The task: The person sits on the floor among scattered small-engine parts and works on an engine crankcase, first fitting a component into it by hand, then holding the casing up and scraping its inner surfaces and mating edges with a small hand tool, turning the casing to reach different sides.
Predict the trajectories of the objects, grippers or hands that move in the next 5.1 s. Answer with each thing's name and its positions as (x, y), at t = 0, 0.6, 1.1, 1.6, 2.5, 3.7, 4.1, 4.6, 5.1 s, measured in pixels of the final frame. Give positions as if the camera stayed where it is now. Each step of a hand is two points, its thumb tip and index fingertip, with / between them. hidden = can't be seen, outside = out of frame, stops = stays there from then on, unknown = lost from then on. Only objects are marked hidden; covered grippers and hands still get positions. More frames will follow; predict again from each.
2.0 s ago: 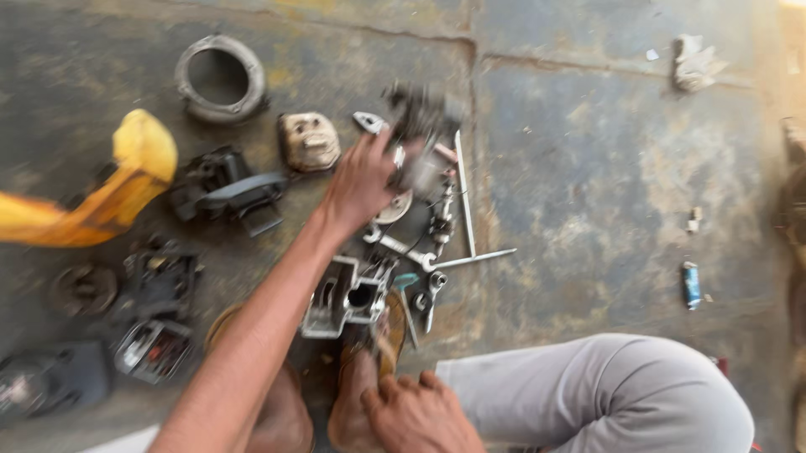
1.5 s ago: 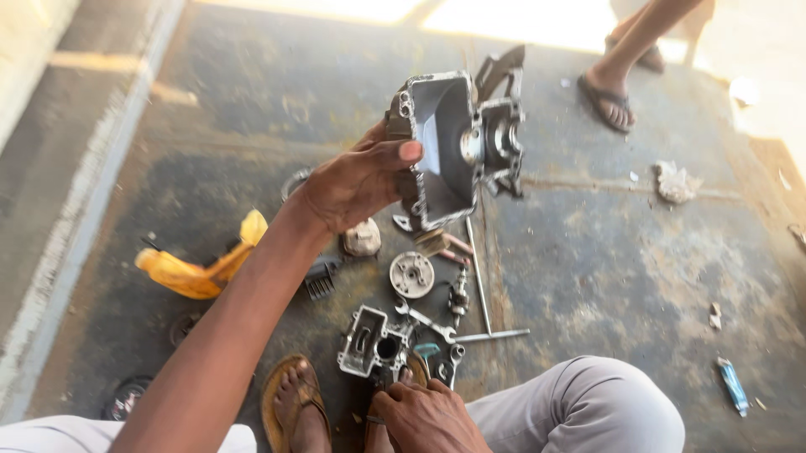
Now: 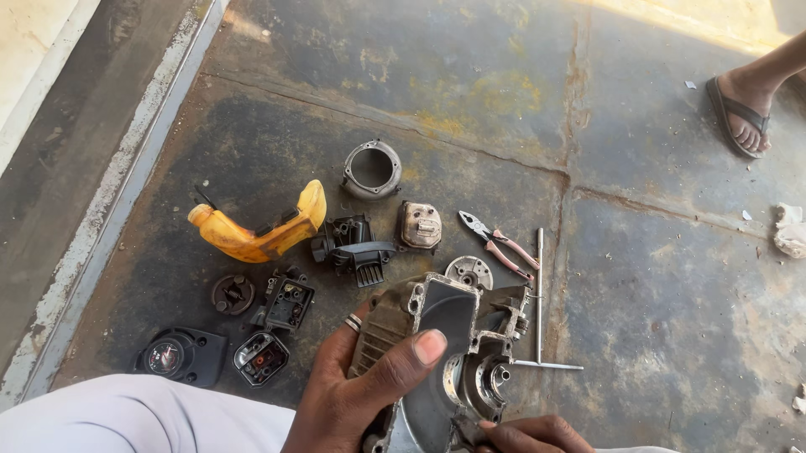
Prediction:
grey metal engine crankcase half: (435, 365) (436, 368) (433, 362) (430, 360) (433, 365) (430, 365) (421, 361) (420, 359) (412, 355)
small flat metal scraper blade: (467, 430) (466, 424) (473, 429) (456, 439) (459, 443) (469, 433) (447, 425) (446, 432) (440, 425)
left hand: (427, 334)/(417, 310) (428, 330)/(425, 313) (407, 318)/(419, 320) (404, 318)/(417, 306) (413, 318)/(428, 316) (402, 327)/(416, 308) (386, 321)/(401, 306) (382, 317)/(389, 305) (389, 330)/(399, 308)
right hand: (486, 442)/(490, 430) (489, 424)/(502, 420) (489, 431)/(501, 421) (476, 439)/(487, 429) (472, 439)/(495, 429) (455, 447)/(473, 426) (452, 445)/(465, 433) (438, 434)/(452, 414) (433, 436)/(446, 422)

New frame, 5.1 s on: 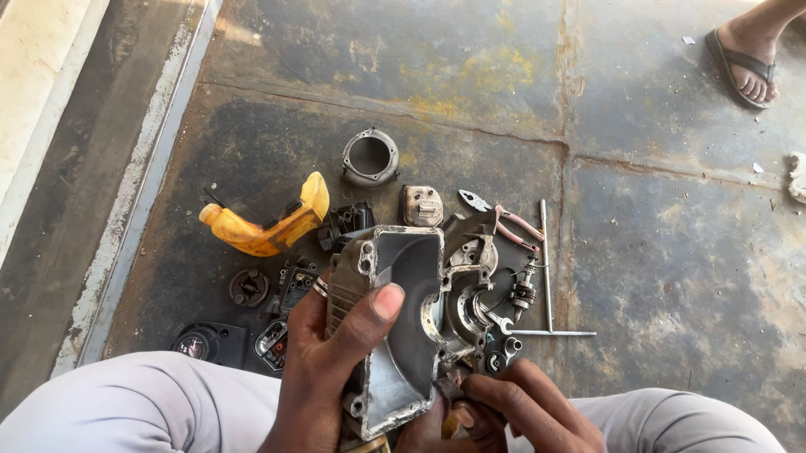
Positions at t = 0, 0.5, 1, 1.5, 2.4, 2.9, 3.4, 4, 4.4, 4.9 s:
grey metal engine crankcase half: (413, 321) (399, 315) (394, 314) (407, 322) (386, 313) (373, 308) stops
small flat metal scraper blade: (450, 389) (445, 397) (432, 426) (435, 431) (439, 437) (473, 422) (453, 432) (451, 427) (473, 413) (433, 435)
left hand: (387, 297)/(400, 281) (392, 332)/(362, 245) (399, 352)/(347, 253) (427, 366)/(354, 243) (390, 376)/(337, 267) (390, 374)/(326, 255) (388, 368)/(331, 255) (387, 345)/(326, 248) stops
right hand: (444, 399)/(455, 385) (455, 415)/(462, 397) (446, 408)/(455, 403) (437, 409)/(447, 395) (460, 431)/(463, 415) (482, 424)/(489, 413) (466, 423)/(477, 409) (468, 412)/(470, 402) (471, 409)/(473, 398) (461, 428)/(467, 411)

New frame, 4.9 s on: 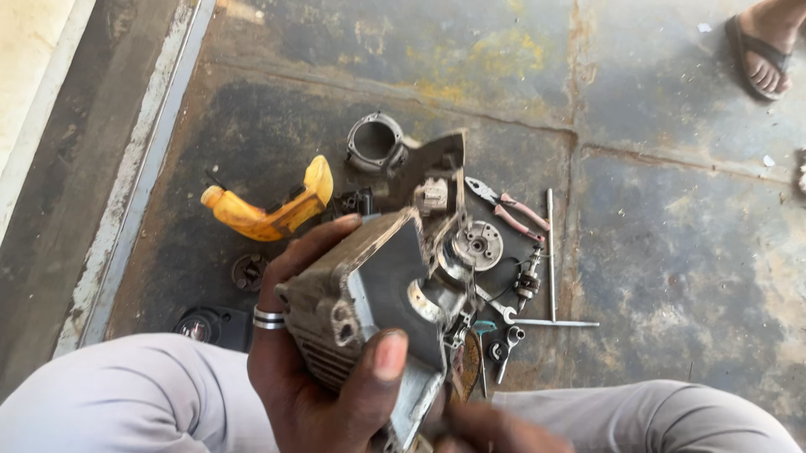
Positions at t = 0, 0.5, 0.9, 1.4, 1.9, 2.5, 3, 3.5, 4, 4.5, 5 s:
small flat metal scraper blade: (436, 422) (441, 420) (438, 422) (475, 407) (477, 406) (427, 420) (431, 421) (427, 436) (428, 439) stops
left hand: (402, 323)/(338, 228) (413, 324)/(338, 224) (406, 322)/(337, 225) (418, 346)/(346, 231) (419, 334)/(339, 226) (414, 346)/(333, 224) (411, 347)/(330, 218) (412, 343)/(331, 217) (410, 355)/(327, 225) (417, 340)/(325, 227) (415, 336)/(324, 210)
right hand: (463, 415)/(470, 399) (456, 404)/(456, 396) (449, 421)/(453, 400) (463, 413)/(467, 393) (456, 395)/(442, 395) (438, 416)/(448, 413) (446, 419)/(455, 414) (452, 404)/(452, 395) (456, 419)/(460, 408) (451, 417)/(457, 406) (448, 426)/(459, 413)

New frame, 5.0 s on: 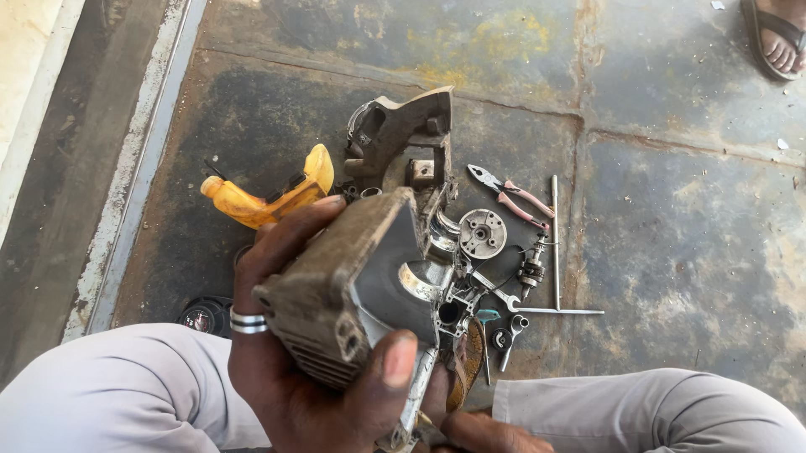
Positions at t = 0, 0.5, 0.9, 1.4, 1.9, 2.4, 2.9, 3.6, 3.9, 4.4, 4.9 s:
grey metal engine crankcase half: (371, 267) (378, 269) (386, 270) (394, 275) (402, 280) (399, 279) (400, 279) (393, 278) stops
small flat metal scraper blade: (431, 433) (435, 422) (477, 398) (438, 437) (433, 438) (434, 436) (439, 426) (446, 412) (434, 410) (432, 417) (441, 416)
left hand: (410, 326)/(319, 197) (399, 345)/(322, 213) (418, 312)/(336, 199) (425, 307)/(345, 207) (424, 301)/(366, 207) (419, 299)/(365, 205) (413, 285)/(360, 199) (400, 285)/(352, 199) (394, 291)/(346, 206) (394, 291)/(342, 204) (400, 285)/(343, 199)
right hand: (451, 414)/(462, 401) (448, 414)/(466, 404) (458, 402)/(472, 402) (452, 399)/(467, 400) (462, 407)/(473, 388) (460, 399)/(467, 384) (458, 400)/(461, 385) (468, 389)/(476, 373) (457, 392)/(463, 386) (447, 397)/(448, 397) (460, 387)/(468, 378)

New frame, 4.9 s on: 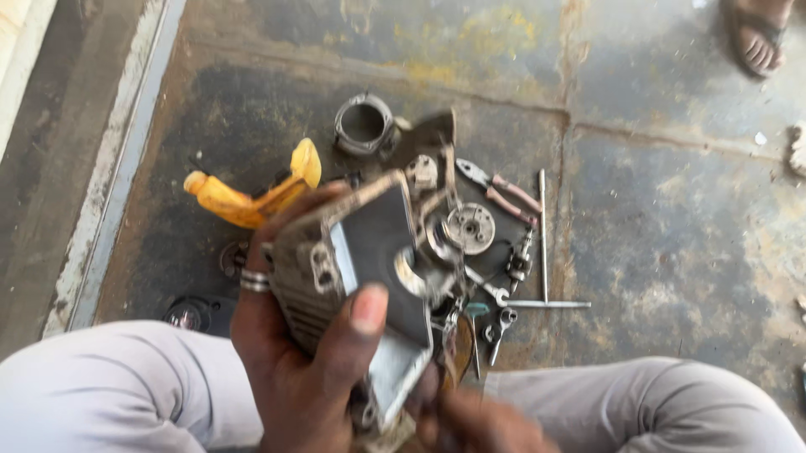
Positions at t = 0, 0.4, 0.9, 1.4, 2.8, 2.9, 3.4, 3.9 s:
grey metal engine crankcase half: (378, 269) (371, 265) (433, 311) (441, 281) (482, 315) (487, 315) (492, 317) (484, 310)
small flat metal scraper blade: (431, 409) (456, 350) (539, 304) (549, 310) (490, 375) (491, 374) (492, 369) (488, 357)
left hand: (383, 276)/(327, 192) (378, 276)/(325, 191) (372, 299)/(424, 228) (355, 307)/(404, 214) (452, 339)/(489, 314) (448, 339)/(476, 313) (462, 343)/(480, 327) (462, 336)/(485, 308)
right hand: (449, 380)/(458, 371) (466, 366)/(477, 353) (554, 317)/(542, 309) (557, 330)/(548, 323) (471, 400)/(491, 389) (481, 391)/(503, 381) (477, 400)/(498, 380) (472, 383)/(490, 379)

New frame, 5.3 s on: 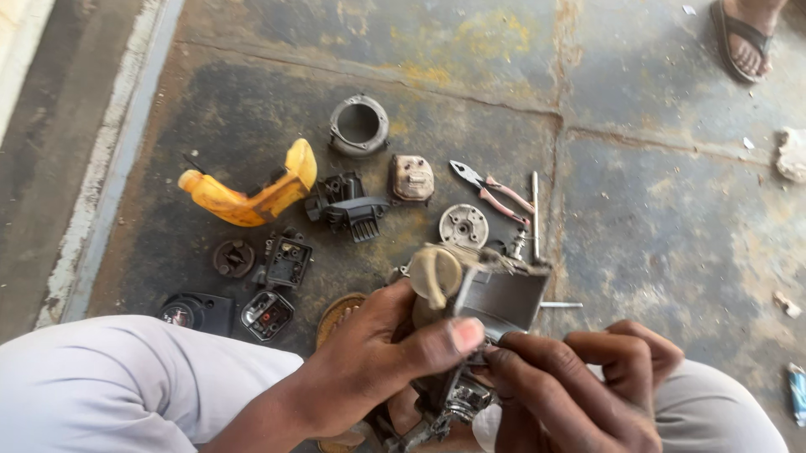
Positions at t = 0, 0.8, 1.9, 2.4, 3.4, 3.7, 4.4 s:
grey metal engine crankcase half: (479, 312) (461, 307) (452, 301) (412, 260) (397, 255) (416, 272) (411, 268)
small flat metal scraper blade: (485, 346) (465, 357) (464, 357) (461, 384) (462, 388) (470, 391) (468, 365)
left hand: (452, 330)/(468, 325) (451, 315)/(465, 312) (440, 288)/(464, 282) (375, 285)/(403, 239) (384, 286)/(418, 236) (409, 292)/(429, 268) (408, 294)/(428, 273)
right hand: (484, 366)/(491, 354) (446, 373)/(467, 372) (444, 380)/(457, 376) (481, 378)/(494, 365) (484, 390)/(480, 387) (445, 384)/(466, 349) (473, 371)/(498, 353)

